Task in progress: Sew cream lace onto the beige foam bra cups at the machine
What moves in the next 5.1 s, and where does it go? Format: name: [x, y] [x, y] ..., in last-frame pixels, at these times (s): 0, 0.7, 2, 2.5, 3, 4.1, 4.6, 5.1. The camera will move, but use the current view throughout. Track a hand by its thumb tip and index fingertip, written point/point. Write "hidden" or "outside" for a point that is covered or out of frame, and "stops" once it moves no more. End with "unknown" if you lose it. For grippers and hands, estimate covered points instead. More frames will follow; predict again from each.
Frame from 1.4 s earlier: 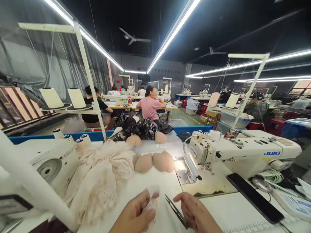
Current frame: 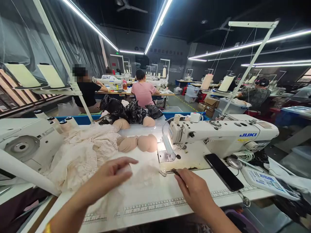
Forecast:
black metal thread snips: [177, 173] [204, 167] stops
sheer cream lace piece: [124, 188] [158, 188] hidden hidden [161, 175] [164, 161] [168, 159] [171, 157]
left hand: [140, 171]/[142, 161] [164, 190]/[163, 196] unknown
right hand: [186, 175]/[182, 175] [170, 187]/[166, 185] unknown

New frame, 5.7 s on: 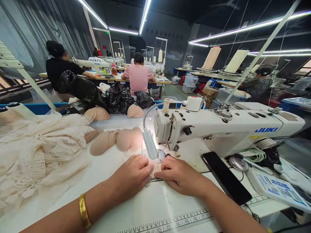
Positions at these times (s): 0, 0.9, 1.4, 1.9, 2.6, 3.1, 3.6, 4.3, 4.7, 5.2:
sheer cream lace piece: [154, 170] [155, 171] [153, 171] [152, 172] [145, 176] [120, 225] outside outside outside [153, 208]
left hand: [156, 173]/[156, 176] [158, 169]/[161, 173] [159, 163]/[159, 166] [159, 161]/[159, 165] [144, 184]/[154, 179] [123, 214]/[132, 195] [139, 218]/[143, 205] [143, 212]/[149, 205] [149, 214]/[157, 205] [141, 213]/[143, 229]
right hand: [173, 174]/[163, 180] [171, 170]/[169, 175] [171, 167]/[165, 167] [172, 167]/[166, 169] [160, 173]/[159, 163] outside/[147, 221] outside/[169, 194] [168, 231]/[170, 195] outside/[169, 191] [165, 176]/[161, 185]

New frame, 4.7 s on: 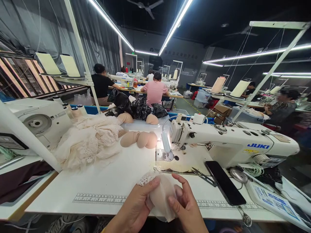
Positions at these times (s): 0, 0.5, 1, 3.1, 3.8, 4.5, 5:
sheer cream lace piece: [160, 193] [167, 183] [169, 174] [170, 164] [172, 161] [171, 160] [169, 163]
left hand: [167, 178]/[171, 179] [159, 183]/[161, 191] [160, 170]/[165, 175] [166, 159]/[167, 163] [170, 159]/[169, 164] [171, 165]/[173, 162] [163, 167]/[165, 167]
right hand: [178, 197]/[178, 175] [176, 166]/[173, 173] [183, 161]/[176, 164] [184, 167]/[179, 172] [187, 159]/[182, 159] [186, 165]/[176, 157] [187, 163]/[179, 159]

